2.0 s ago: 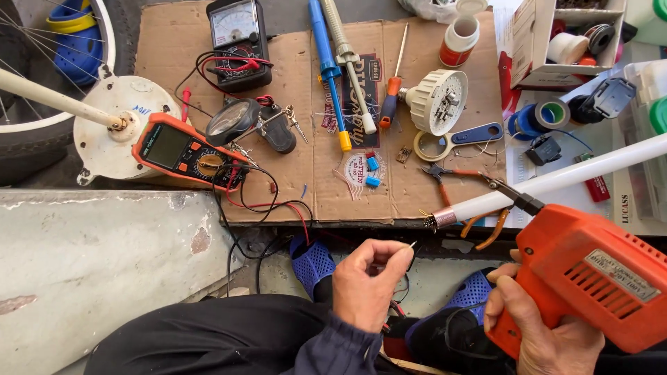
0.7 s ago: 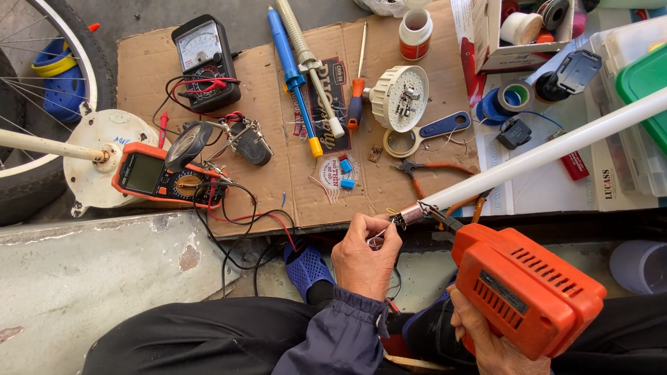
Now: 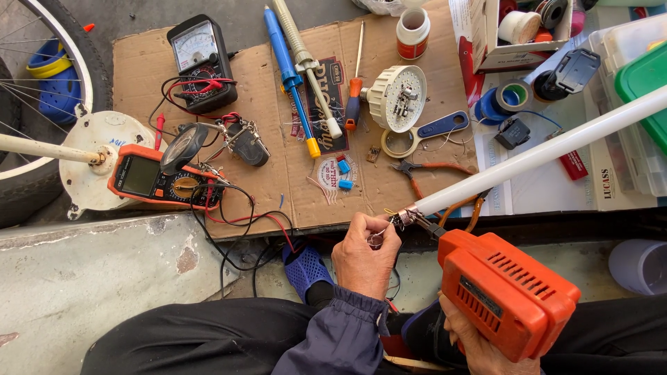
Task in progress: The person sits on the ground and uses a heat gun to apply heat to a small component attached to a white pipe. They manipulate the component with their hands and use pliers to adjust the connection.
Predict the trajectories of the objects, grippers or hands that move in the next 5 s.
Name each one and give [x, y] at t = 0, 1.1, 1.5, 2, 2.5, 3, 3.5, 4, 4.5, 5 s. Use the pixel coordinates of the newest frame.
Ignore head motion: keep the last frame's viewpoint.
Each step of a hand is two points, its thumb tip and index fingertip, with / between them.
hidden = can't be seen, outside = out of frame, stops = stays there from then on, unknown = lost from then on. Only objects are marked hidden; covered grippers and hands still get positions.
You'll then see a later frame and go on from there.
orange soldering gun: [502, 290] [499, 288] [497, 288] [498, 289] [493, 295] [494, 297] [501, 298] [505, 298] [504, 300] [470, 285]
small copper-colored end cap with wires: hidden hidden hidden hidden hidden hidden hidden hidden [388, 307] [367, 305]
left hand: [387, 230]/[383, 231] [392, 229]/[389, 230] [391, 229]/[388, 230] [389, 223]/[387, 222] [388, 227]/[387, 226] [388, 230]/[389, 229] [398, 244]/[400, 241] [422, 306]/[423, 298] [374, 294]/[404, 274] [393, 303]/[398, 297]
right hand: [443, 303]/[451, 274] [446, 299]/[469, 255] [444, 297]/[464, 255] [449, 311]/[446, 286] [442, 322]/[449, 291] [444, 315]/[462, 280] [447, 314]/[464, 289] [437, 316]/[490, 260] [422, 315]/[429, 315] [402, 309]/[410, 285]

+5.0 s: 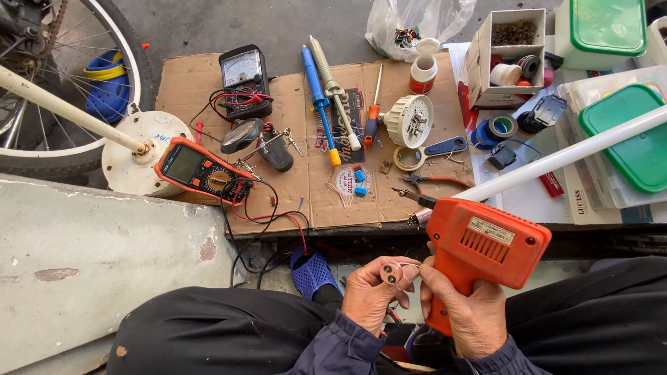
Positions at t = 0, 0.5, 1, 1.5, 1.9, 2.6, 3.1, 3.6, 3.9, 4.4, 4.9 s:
orange soldering gun: [482, 245] [516, 280] [506, 280] [500, 280] [495, 283] [493, 282] [494, 282] [492, 282] [492, 280] [485, 273] [472, 271]
small copper-colored end cap with wires: [391, 274] [389, 204] [390, 208] [390, 204] [391, 204] [390, 202] [392, 201] [395, 201] [398, 200] [396, 199] [390, 200]
left hand: [414, 269]/[417, 269] [405, 217]/[402, 220] [405, 216]/[402, 220] [407, 217]/[404, 221] [407, 219]/[404, 221] [407, 217]/[404, 220] [408, 218]/[405, 219] [407, 217]/[405, 220] [409, 219]/[407, 220] [407, 217]/[404, 218] [404, 214]/[401, 218]
right hand: [426, 265]/[430, 251] [458, 287]/[475, 261] [455, 292]/[494, 251] [451, 294]/[495, 253] [450, 295]/[485, 254] [445, 304]/[469, 276] [449, 297]/[477, 270] [444, 307]/[458, 287] [448, 298]/[469, 275] [448, 292]/[460, 272] [438, 292]/[454, 266]

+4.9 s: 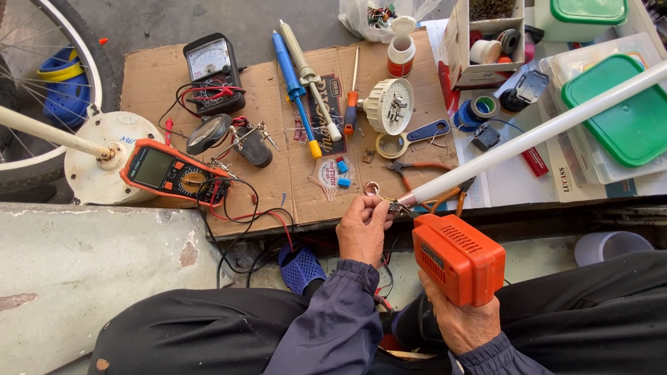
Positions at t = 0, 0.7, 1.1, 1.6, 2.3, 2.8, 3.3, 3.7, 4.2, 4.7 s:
right hand: [425, 281]/[440, 254] [424, 279]/[441, 249] [422, 281]/[434, 253] [430, 280]/[430, 257] [423, 281]/[440, 256] [443, 278]/[432, 260] [441, 276]/[440, 251] [446, 276]/[430, 260] [430, 280]/[432, 258] [441, 271]/[461, 235]

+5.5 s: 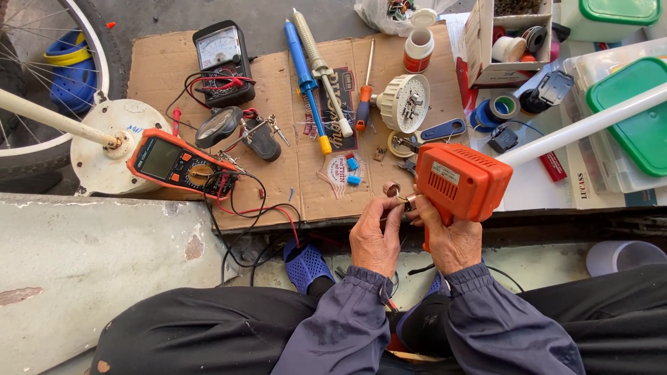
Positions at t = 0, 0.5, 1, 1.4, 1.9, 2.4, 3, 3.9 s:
orange soldering gun: [460, 184] [461, 180] [502, 203] [568, 278] [547, 295] [541, 299] [517, 274] [517, 274]
long white tube lamp: [540, 147] [538, 146] [527, 149] [551, 138] [643, 107] [595, 130] [541, 141] [510, 168]
small copper-colored end cap with wires: [391, 190] [395, 194] [374, 195] [374, 196] [374, 197] [371, 197] [371, 196] [385, 209]
left hand: [401, 206]/[401, 207] [406, 210]/[402, 210] [384, 204]/[386, 206] [384, 203]/[386, 204] [386, 203]/[385, 204] [386, 202]/[387, 204] [387, 206]/[388, 209] [397, 223]/[399, 226]
right hand: [412, 198]/[423, 183] [410, 195]/[424, 178] [448, 214]/[510, 173] [567, 254]/[533, 255] [563, 275]/[529, 276] [499, 267]/[524, 284] [411, 189]/[424, 198] [438, 212]/[436, 197]

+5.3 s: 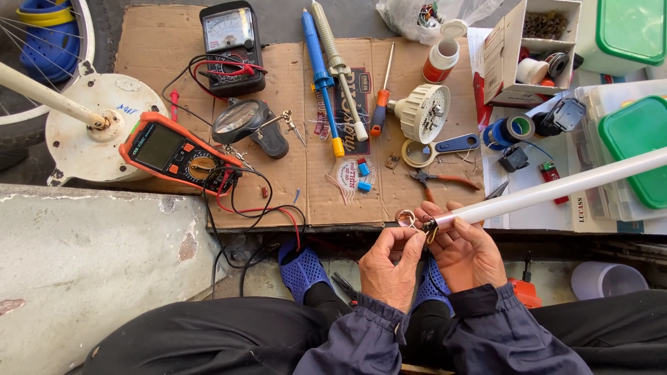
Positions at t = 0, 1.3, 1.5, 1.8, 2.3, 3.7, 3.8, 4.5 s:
long white tube lamp: [552, 189] [529, 187] [527, 187] [528, 188] [529, 188] [561, 178] [570, 175] [586, 166]
small copper-colored end cap with wires: [405, 218] [402, 219] [401, 219] [402, 219] [402, 219] [400, 205] [402, 200] [401, 197]
left hand: [421, 236]/[418, 239] [417, 227]/[416, 233] [416, 228]/[415, 232] [417, 228]/[415, 234] [419, 227]/[416, 234] [417, 221]/[411, 222] [416, 216]/[410, 216] [417, 206]/[412, 208]
right hand: [457, 224]/[450, 208] [454, 217]/[446, 206] [453, 218]/[446, 206] [452, 217]/[445, 206] [453, 218]/[445, 206] [432, 202]/[440, 206] [428, 200]/[440, 204] [426, 182]/[432, 217]

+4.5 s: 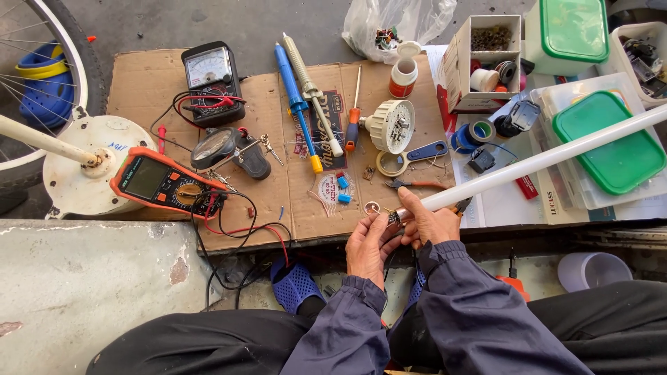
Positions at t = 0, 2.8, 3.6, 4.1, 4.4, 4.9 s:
orange soldering gun: [512, 286] outside outside [559, 1] outside [613, 164]
long white tube lamp: [532, 165] outside [606, 123] [602, 123] [614, 122] [599, 143]
small copper-colored end cap with wires: [372, 208] [385, 195] [381, 200] [383, 198] [382, 200] [386, 206]
left hand: [387, 215]/[384, 217] [392, 202]/[388, 199] [392, 206]/[392, 210] [393, 206]/[392, 208] [392, 207]/[390, 206] [396, 213]/[394, 211]
right hand: [395, 192]/[405, 224] outside [536, 36]/[535, 53] [527, 45]/[532, 58] [571, 25]/[573, 31] [540, 178]/[547, 163]

